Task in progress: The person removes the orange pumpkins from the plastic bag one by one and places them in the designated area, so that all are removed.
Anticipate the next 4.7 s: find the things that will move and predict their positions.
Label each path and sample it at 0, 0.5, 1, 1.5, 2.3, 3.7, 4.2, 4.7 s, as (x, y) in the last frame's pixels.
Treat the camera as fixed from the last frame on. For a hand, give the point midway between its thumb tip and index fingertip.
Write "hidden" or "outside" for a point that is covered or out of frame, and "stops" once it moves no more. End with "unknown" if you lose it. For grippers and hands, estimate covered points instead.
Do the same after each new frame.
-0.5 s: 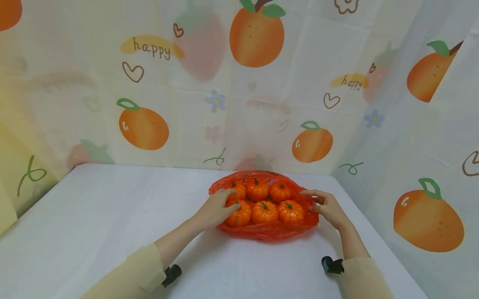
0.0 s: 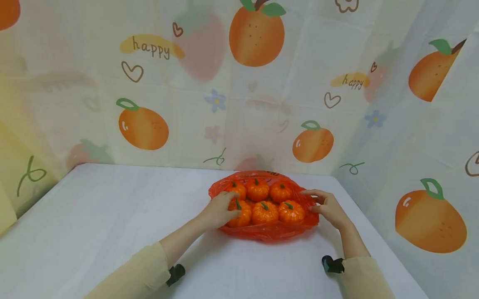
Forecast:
small orange pumpkin: (239, 213) (239, 213) (239, 213) (240, 214) (239, 213) (223, 190) (206, 182) (196, 179)
left hand: (235, 203) (234, 205) (235, 209) (234, 212) (234, 211) (218, 188) (201, 180) (189, 176)

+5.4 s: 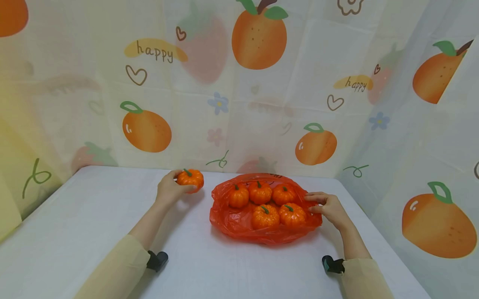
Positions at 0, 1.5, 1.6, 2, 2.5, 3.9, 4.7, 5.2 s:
small orange pumpkin: (190, 180) (184, 189) stops
left hand: (184, 178) (178, 187) (178, 188) (179, 187) (186, 179) (253, 195) (261, 204) (263, 210)

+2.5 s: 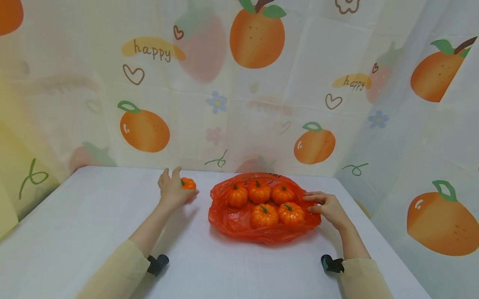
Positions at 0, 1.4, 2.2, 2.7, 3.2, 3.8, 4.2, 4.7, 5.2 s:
small orange pumpkin: (264, 217) (264, 217) (264, 217) (265, 216) (265, 216) (265, 216) (262, 214) (255, 208) (243, 199)
left hand: (185, 179) (251, 194) (260, 204) (262, 209) (261, 212) (261, 212) (258, 209) (251, 202) (239, 195)

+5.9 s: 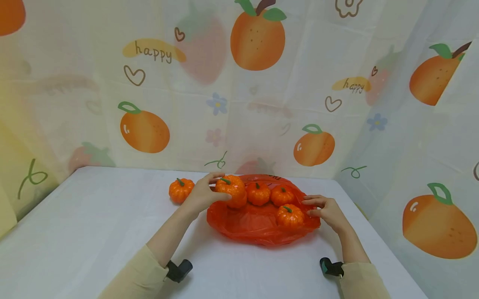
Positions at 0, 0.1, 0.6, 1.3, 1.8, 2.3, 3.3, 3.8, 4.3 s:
small orange pumpkin: (230, 189) (226, 187) (208, 179) (179, 174) (161, 173) (150, 178) (148, 187) (147, 191) (148, 192)
left hand: (224, 184) (220, 183) (200, 174) (171, 169) (153, 169) (143, 173) (139, 183) (139, 186) (139, 187)

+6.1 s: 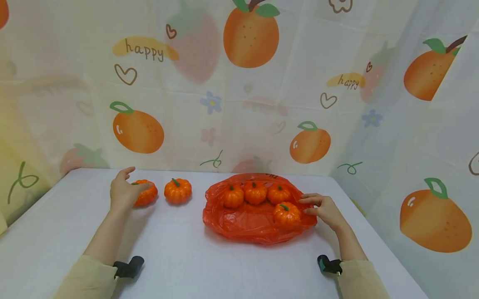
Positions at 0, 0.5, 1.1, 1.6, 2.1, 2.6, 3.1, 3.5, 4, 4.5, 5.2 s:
small orange pumpkin: (287, 214) (287, 214) (287, 214) (287, 214) (287, 214) (287, 214) (287, 214) (287, 214) (287, 214) (285, 212) (275, 207)
left hand: (138, 176) (167, 169) (206, 180) (249, 197) (268, 199) (276, 204) (281, 206) (281, 210) (280, 211) (278, 208) (269, 203)

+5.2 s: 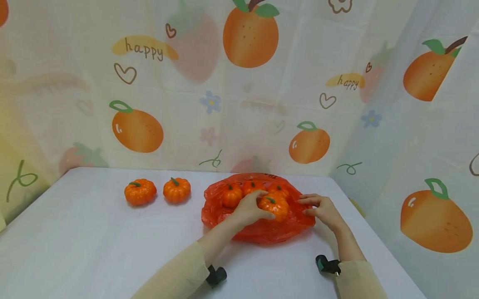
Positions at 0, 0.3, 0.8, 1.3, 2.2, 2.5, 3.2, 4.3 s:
small orange pumpkin: (274, 207) (261, 202) (242, 192) (220, 182) (186, 173) (177, 171) (149, 162) (116, 168)
left hand: (267, 203) (256, 198) (236, 188) (213, 178) (178, 171) (169, 167) (140, 160) (108, 166)

